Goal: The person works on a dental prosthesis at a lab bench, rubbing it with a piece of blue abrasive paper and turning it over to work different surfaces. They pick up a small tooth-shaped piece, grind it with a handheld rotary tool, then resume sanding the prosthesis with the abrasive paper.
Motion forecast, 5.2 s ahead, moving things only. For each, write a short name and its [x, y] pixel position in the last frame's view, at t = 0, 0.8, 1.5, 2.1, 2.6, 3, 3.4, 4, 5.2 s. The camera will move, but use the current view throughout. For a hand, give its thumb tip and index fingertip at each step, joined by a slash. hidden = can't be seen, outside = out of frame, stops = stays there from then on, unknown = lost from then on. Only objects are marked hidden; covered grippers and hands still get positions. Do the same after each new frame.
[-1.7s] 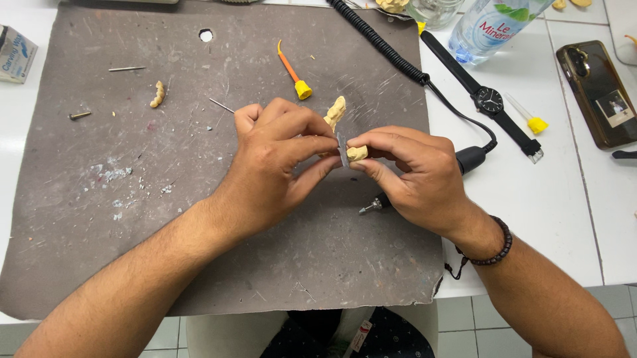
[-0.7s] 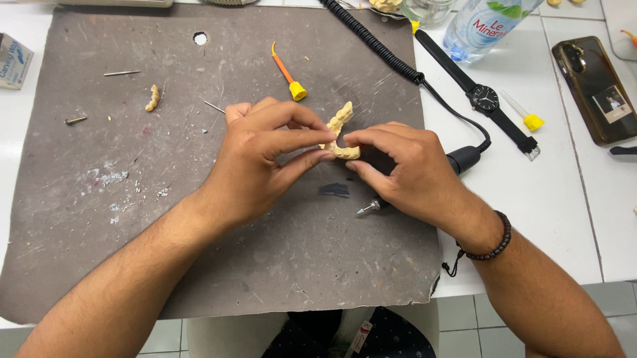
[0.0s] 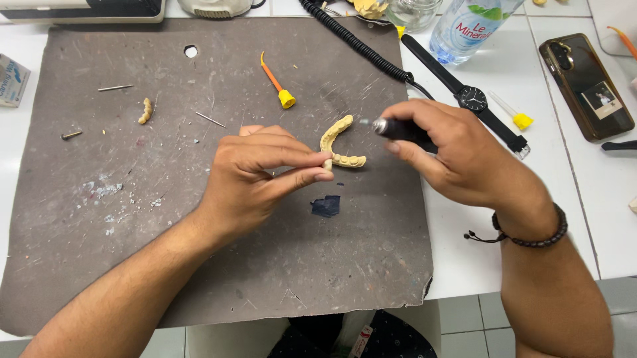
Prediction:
black handheld rotary tool: [418, 134] [388, 190] [383, 193] stops
small tooth crown: [327, 164] [355, 204] stops
left hand: [325, 178]/[328, 163] [345, 217]/[351, 203] [344, 215]/[350, 204] [344, 217]/[348, 204] stops
right hand: [388, 154]/[384, 131] [329, 226]/[391, 200] [329, 230]/[393, 210] [332, 230]/[395, 209] stops

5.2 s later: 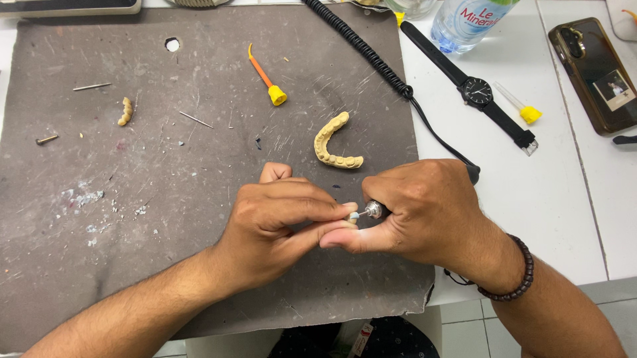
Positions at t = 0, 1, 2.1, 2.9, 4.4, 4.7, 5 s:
yellow dental arch model: [321, 144] [321, 144] [321, 144] [321, 144] [297, 163] [296, 162] [300, 155]
black handheld rotary tool: [382, 207] [385, 204] [384, 204] [397, 132] [437, 139] stops
small tooth crown: [352, 219] [352, 218] [351, 218] [336, 192] [313, 180] [318, 180] [319, 168]
left hand: [341, 231]/[345, 218] [339, 232]/[344, 219] [339, 230]/[344, 217] [331, 209]/[335, 188] [311, 194]/[310, 183] [311, 194]/[312, 181] [314, 183]/[316, 172]
right hand: [327, 244]/[397, 222] [326, 245]/[396, 222] [327, 245]/[398, 222] [373, 140]/[381, 123] [328, 193]/[327, 173] [328, 194]/[328, 174] [332, 186]/[329, 162]

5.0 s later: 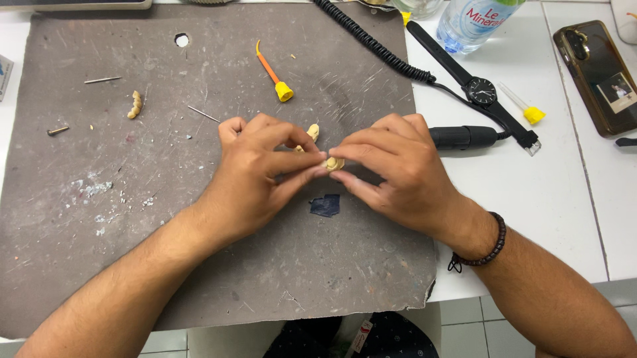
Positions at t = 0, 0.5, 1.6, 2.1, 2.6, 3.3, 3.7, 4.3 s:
yellow dental arch model: [307, 149] [314, 140] [288, 172] [287, 174] [285, 181] stops
small tooth crown: [324, 162] hidden [300, 125] [300, 149] hidden hidden hidden hidden
small tooth crown: hidden hidden [319, 146] [329, 142] hidden hidden [297, 187] [299, 184]
left hand: [320, 177]/[322, 166] [316, 162]/[328, 151] [301, 135]/[299, 118] [299, 156]/[293, 147] [298, 149]/[295, 146] stops
right hand: [337, 181]/[335, 156] [337, 187]/[330, 145] [333, 178]/[319, 163] [338, 155]/[332, 144] [304, 194]/[304, 184] [312, 194]/[304, 181] [311, 192]/[302, 176] [309, 189]/[307, 173]

